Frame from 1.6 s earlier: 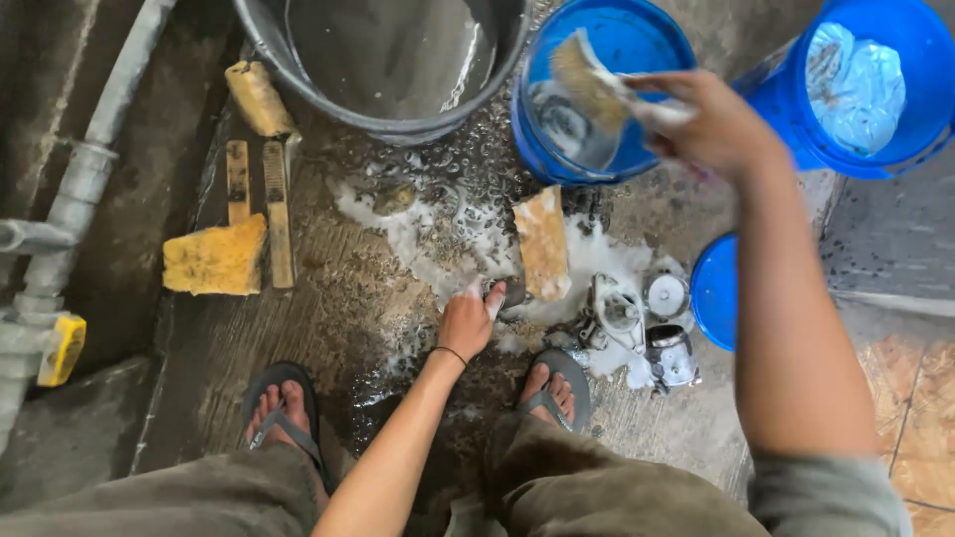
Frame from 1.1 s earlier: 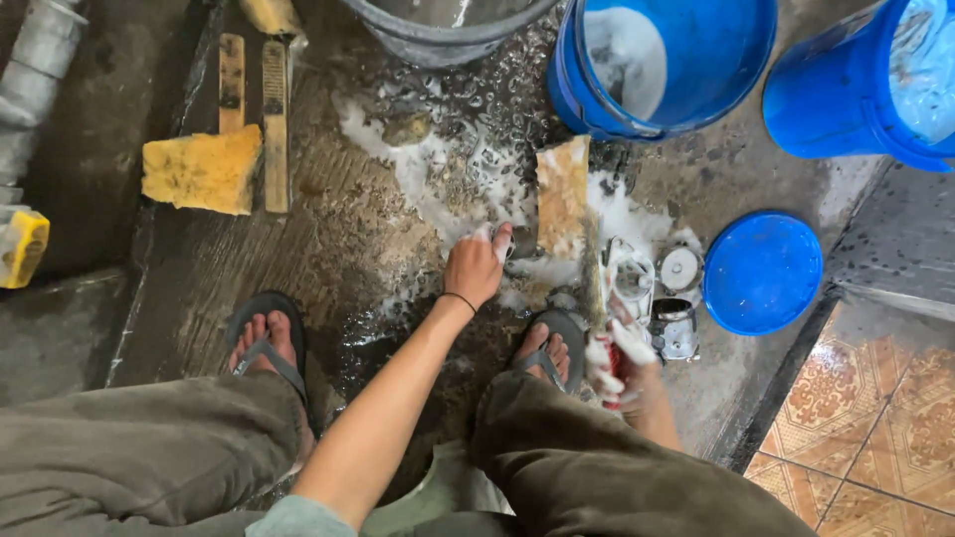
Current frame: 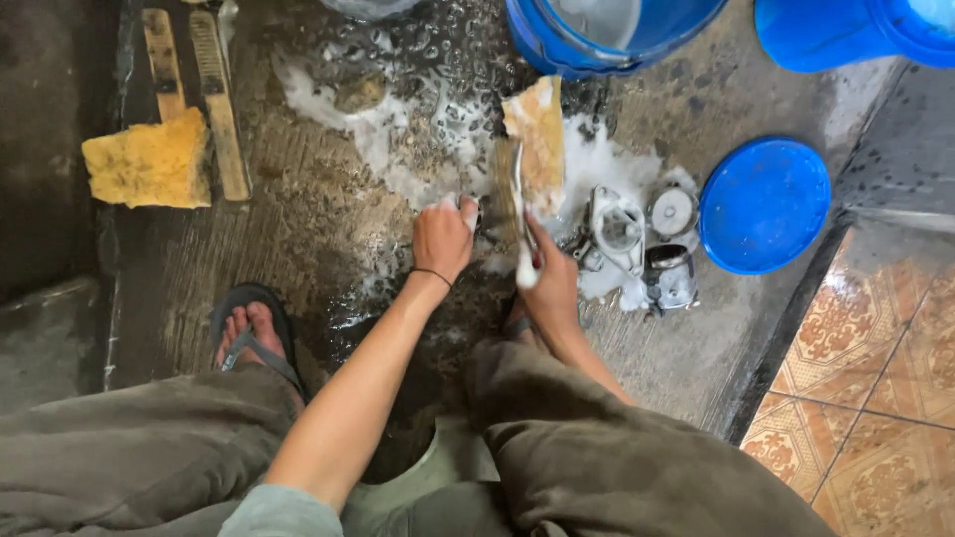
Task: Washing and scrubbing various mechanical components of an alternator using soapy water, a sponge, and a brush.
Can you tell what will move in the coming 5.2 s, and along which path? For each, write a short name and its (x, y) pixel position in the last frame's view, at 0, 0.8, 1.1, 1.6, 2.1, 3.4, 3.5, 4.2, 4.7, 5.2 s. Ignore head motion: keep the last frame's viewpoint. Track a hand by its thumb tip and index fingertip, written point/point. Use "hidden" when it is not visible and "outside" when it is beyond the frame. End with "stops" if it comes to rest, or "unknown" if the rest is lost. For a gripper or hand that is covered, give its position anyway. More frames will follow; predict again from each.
wire brush with red handle: (518, 221) (511, 231) (513, 231) (513, 222) (524, 212) (552, 179) (568, 173) (584, 212) (593, 218) (567, 197)
cylindrical metal solenoid: (467, 218) (469, 222) (471, 218) (472, 220) (470, 221) (487, 211) (485, 211) (415, 113) (470, 83) (501, 151)
soapy yellow sponge block: (537, 142) (537, 142) (537, 142) (537, 142) (537, 142) (537, 142) (537, 142) (504, 105) (497, 106) (478, 122)
left hand: (466, 200)/(458, 220) (466, 204)/(460, 238) (469, 205)/(463, 234) (464, 205)/(460, 232) (459, 209)/(456, 237) (481, 195)/(470, 232) (481, 193)/(470, 230) (431, 119)/(402, 156) (484, 93)/(458, 107) (506, 182)/(472, 141)
right hand: (523, 253)/(525, 215) (517, 272)/(517, 231) (518, 273)/(518, 232) (516, 261)/(518, 220) (525, 248)/(530, 208) (568, 235)/(563, 188) (574, 208)/(576, 168) (603, 238)/(606, 193) (604, 253)/(620, 214) (564, 233)/(582, 193)

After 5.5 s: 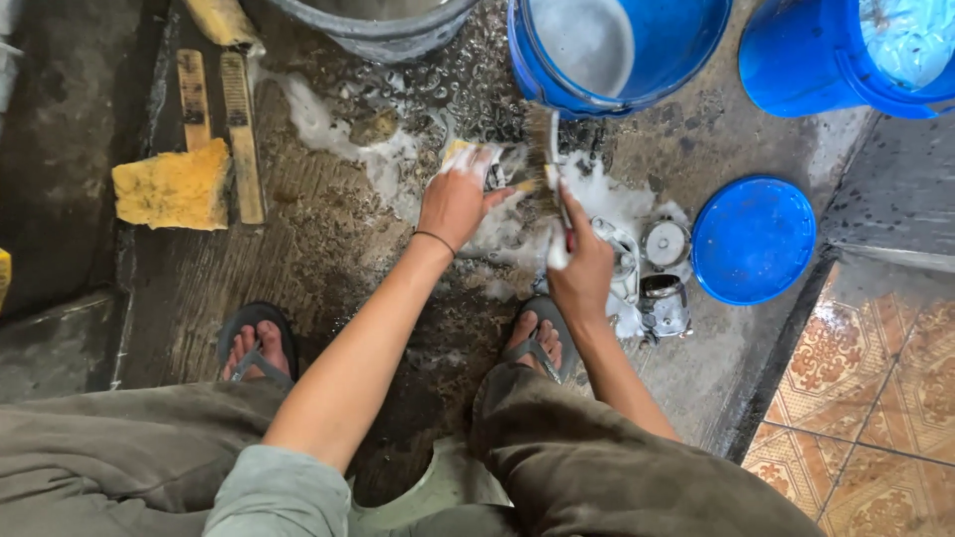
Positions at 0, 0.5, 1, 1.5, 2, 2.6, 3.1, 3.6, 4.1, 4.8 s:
wire brush with red handle: (549, 186) (543, 175) (557, 175) (549, 238) (563, 222) (570, 190) (554, 230) (562, 188) (568, 175) (577, 175)
cylindrical metal solenoid: (504, 169) (505, 193) (517, 183) (517, 195) (527, 185) (531, 186) (521, 190) (526, 185) (522, 194) (531, 194)
left hand: (511, 197)/(487, 154) (522, 214)/(511, 175) (524, 203)/(498, 187) (529, 205)/(497, 207) (528, 208)/(509, 199) (532, 207)/(520, 183) (526, 204)/(515, 188) (529, 202)/(515, 191) (526, 206)/(512, 196) (531, 210)/(526, 183)
right hand: (553, 230)/(560, 188) (554, 224)/(550, 173) (566, 232)/(562, 180) (551, 306)/(562, 233) (563, 254)/(574, 218) (571, 249)/(582, 181) (554, 299)/(569, 225) (563, 235)/(572, 176) (565, 216)/(573, 172) (571, 212)/(587, 165)

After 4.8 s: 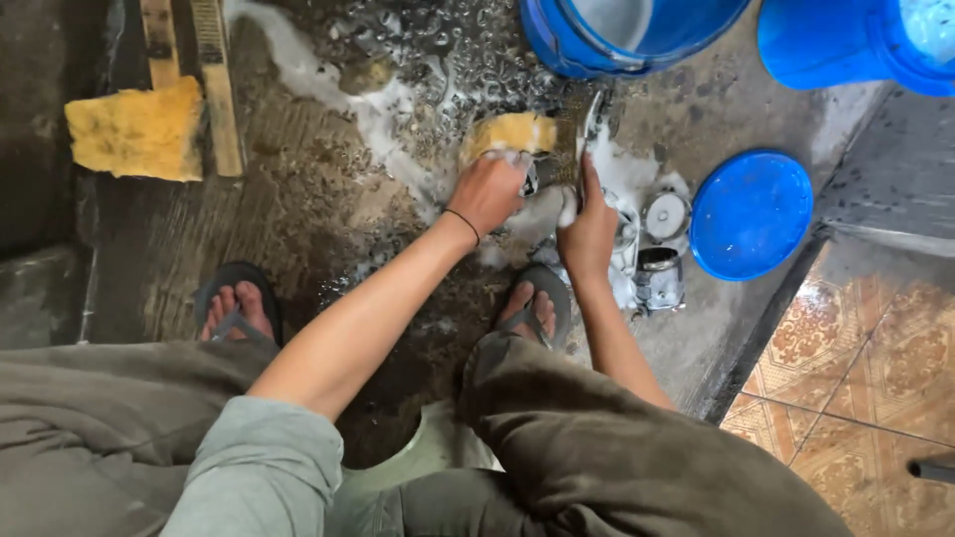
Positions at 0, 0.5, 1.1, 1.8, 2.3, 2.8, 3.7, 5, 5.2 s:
wire brush with red handle: (576, 161) (551, 201) (584, 219) (492, 213) stops
cylindrical metal solenoid: (524, 176) (517, 174) (526, 196) (204, 32) outside outside outside (279, 1) outside
left hand: (523, 192)/(520, 164) (524, 194)/(505, 172) (546, 199)/(535, 190) (153, 52)/(201, 35) outside outside outside outside outside
right hand: (565, 198)/(585, 151) (538, 270)/(565, 196) (578, 265)/(603, 200) outside outside outside outside outside (586, 200)/(578, 190)

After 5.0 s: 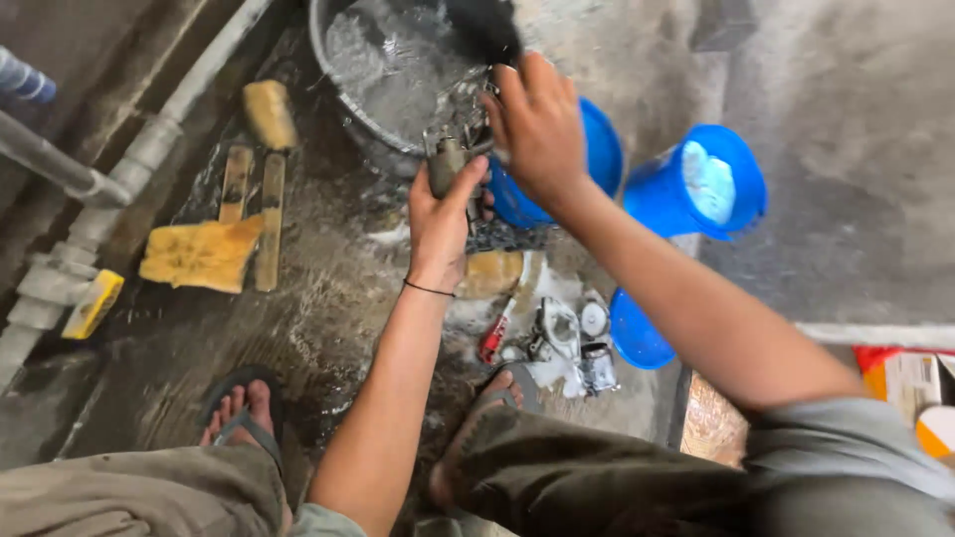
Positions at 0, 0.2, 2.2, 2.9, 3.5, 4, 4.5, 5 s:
wire brush with red handle: (512, 303) (512, 303) (558, 174) (528, 242) (521, 215) (513, 205) (505, 215) (508, 231)
cylindrical metal solenoid: (448, 167) (502, 140) (513, 187) (513, 208) (511, 207) (502, 202) (492, 193) (509, 203)
left hand: (478, 164)/(469, 157) (539, 156)/(521, 131) (504, 146)/(507, 145) (515, 167)/(518, 170) (515, 176)/(518, 178) (501, 169)/(507, 195) (502, 146)/(516, 178) (517, 165)/(523, 199)
right hand: (486, 110)/(500, 80) (587, 276)/(581, 270) (580, 195)/(579, 191) (540, 315)/(528, 322) (540, 301)/(531, 309) (529, 286)/(516, 299) (544, 299)/(522, 315) (539, 323)/(522, 338)

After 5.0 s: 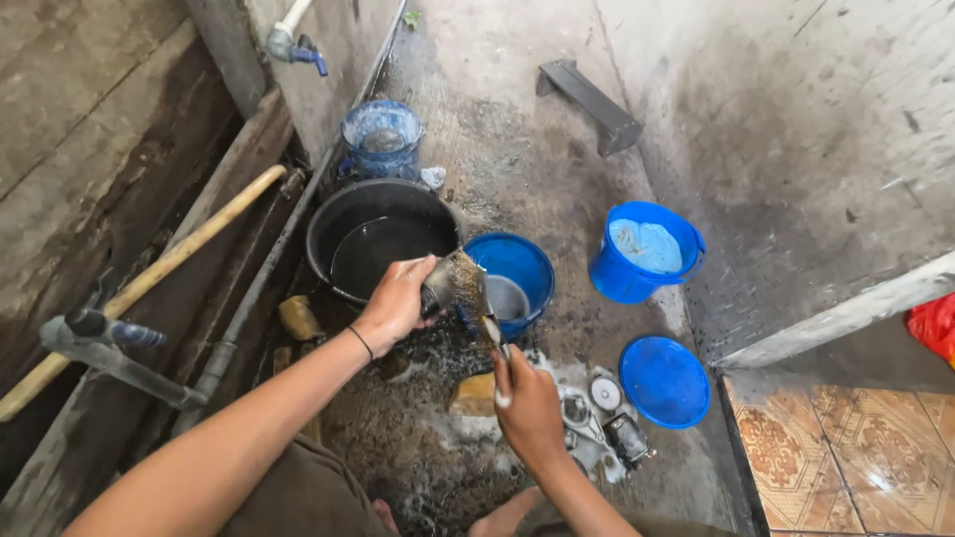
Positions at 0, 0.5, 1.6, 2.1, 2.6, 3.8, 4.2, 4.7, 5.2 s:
wire brush with red handle: (480, 310) (514, 311) (485, 306) (503, 279) (490, 317) (508, 287) (540, 282) (515, 287) (507, 297)
cylindrical metal solenoid: (440, 285) (437, 295) (439, 276) (465, 292) (459, 296) (478, 302) (464, 303) (448, 292) (459, 299)
left hand: (431, 261)/(451, 280) (434, 261)/(445, 269) (411, 245)/(438, 236) (449, 259)/(452, 251) (450, 264)/(451, 257) (465, 272)/(465, 268) (450, 259)/(479, 279) (448, 271)/(456, 269) (458, 280)/(469, 257)
right hand: (496, 356)/(493, 374) (514, 354)/(511, 369) (497, 348)/(500, 388) (508, 327)/(506, 359) (501, 350)/(493, 379) (513, 325)/(502, 348) (535, 327)/(521, 369) (519, 329)/(510, 374) (515, 337)/(503, 382)

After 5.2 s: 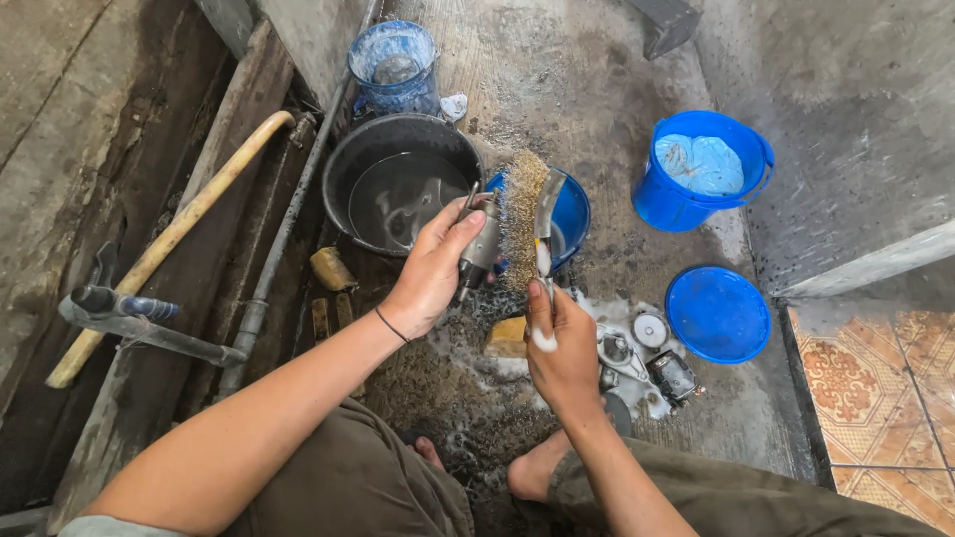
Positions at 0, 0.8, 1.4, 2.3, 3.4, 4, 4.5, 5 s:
wire brush with red handle: (533, 239) (542, 229) (536, 211) (567, 214) (477, 250) (556, 313) (539, 358) (539, 358)
cylindrical metal solenoid: (479, 242) (487, 241) (485, 249) (490, 271) (499, 276) (440, 211) (398, 191) (387, 193)
left hand: (477, 220)/(489, 194) (480, 255)/(500, 193) (477, 208)/(489, 221) (478, 224)/(507, 215) (486, 236)/(502, 232) (449, 200)/(439, 183) (365, 170)/(390, 168) (356, 158)/(382, 169)
right hand: (543, 282)/(529, 330) (540, 277)/(524, 321) (532, 271)/(519, 310) (571, 271)/(553, 299) (515, 293)/(517, 322) (572, 335)/(583, 356) (479, 212)/(493, 224) (428, 186)/(441, 209)

